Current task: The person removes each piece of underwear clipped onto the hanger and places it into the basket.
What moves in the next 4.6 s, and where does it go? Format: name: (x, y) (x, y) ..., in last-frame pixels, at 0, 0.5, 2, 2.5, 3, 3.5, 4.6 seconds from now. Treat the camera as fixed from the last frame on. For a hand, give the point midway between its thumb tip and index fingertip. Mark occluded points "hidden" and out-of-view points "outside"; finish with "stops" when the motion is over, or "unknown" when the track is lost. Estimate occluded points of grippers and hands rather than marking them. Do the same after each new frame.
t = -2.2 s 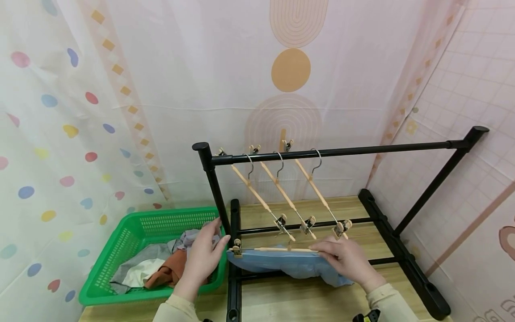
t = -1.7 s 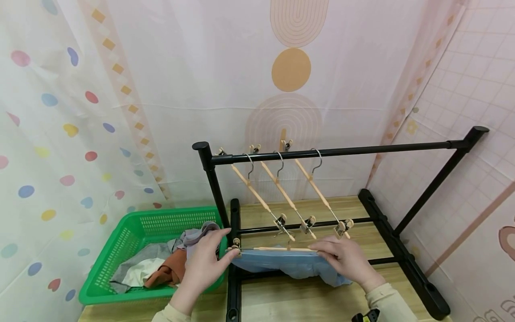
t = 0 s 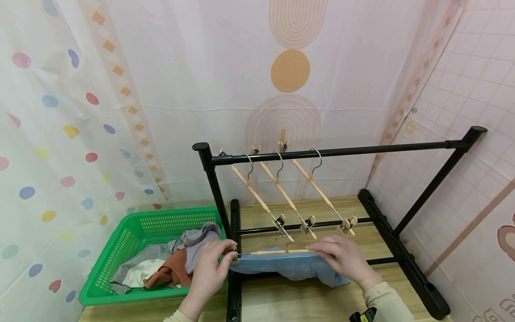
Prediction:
left hand: (226, 248) (225, 248) (225, 245) (227, 243) (233, 243) (245, 249) (260, 249)

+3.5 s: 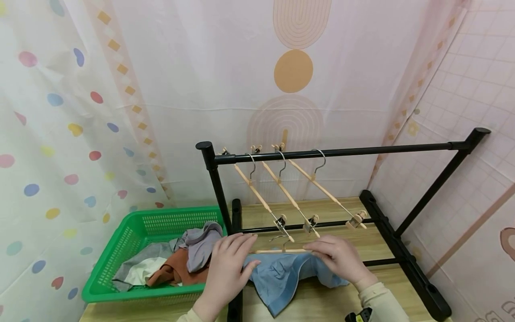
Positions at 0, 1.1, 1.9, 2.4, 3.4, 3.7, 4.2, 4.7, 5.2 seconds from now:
left hand: (247, 248) (261, 248) (261, 250) (258, 250) stops
right hand: (294, 249) (292, 250) (293, 252) (293, 252) (301, 247) (304, 246) (305, 247) stops

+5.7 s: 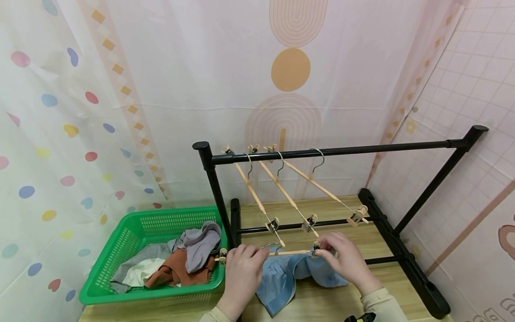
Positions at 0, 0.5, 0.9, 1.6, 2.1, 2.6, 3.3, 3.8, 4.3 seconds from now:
light blue underwear: (288, 274) (288, 273) (296, 281) stops
right hand: (304, 248) (304, 246) (303, 245) (302, 244) (297, 244) (286, 250) (285, 252) stops

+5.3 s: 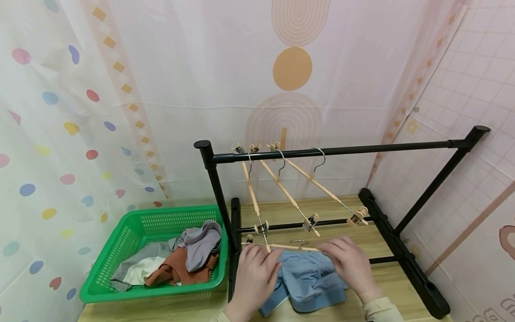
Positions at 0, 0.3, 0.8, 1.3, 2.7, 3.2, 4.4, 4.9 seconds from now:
light blue underwear: (298, 281) (298, 281) (298, 281) (298, 281) (299, 280) (298, 280) (295, 281) (284, 281)
wooden clip hanger: (299, 248) (306, 247) (313, 246) (316, 246) (318, 252) (319, 253) (321, 253) (324, 253)
left hand: (270, 254) (272, 259) (276, 263) (279, 263) (281, 270) (275, 272) (264, 259) (254, 249)
right hand: (307, 248) (312, 249) (319, 250) (322, 250) (324, 258) (325, 258) (327, 259) (329, 260)

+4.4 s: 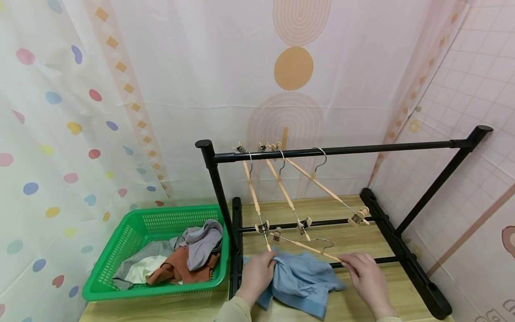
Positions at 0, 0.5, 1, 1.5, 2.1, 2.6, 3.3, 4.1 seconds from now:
light blue underwear: (296, 281) (285, 280) (261, 267) (237, 257) (205, 256) (189, 260) (142, 245) (135, 248)
wooden clip hanger: (322, 253) (325, 253) (329, 252) (336, 251) (350, 248) (356, 248) (365, 243) (380, 238)
left hand: (265, 258) (255, 249) (235, 239) (204, 232) (170, 228) (143, 230) (99, 226) (93, 235)
right hand: (328, 259) (330, 259) (334, 259) (343, 259) (355, 257) (363, 257) (373, 254) (389, 249)

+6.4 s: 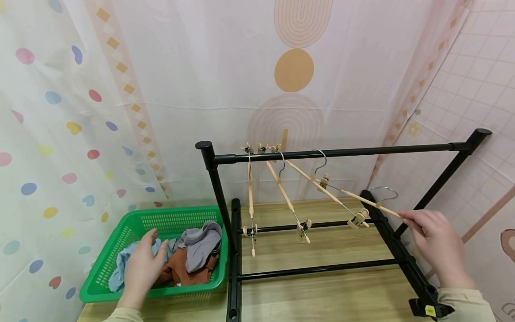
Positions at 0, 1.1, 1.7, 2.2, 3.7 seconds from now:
wooden clip hanger: (377, 206) (375, 186) (375, 174) (370, 169) (370, 178)
left hand: (152, 233) (175, 237) (191, 244) (199, 248) (199, 250)
right hand: (389, 217) (386, 196) (386, 185) (380, 179) (380, 196)

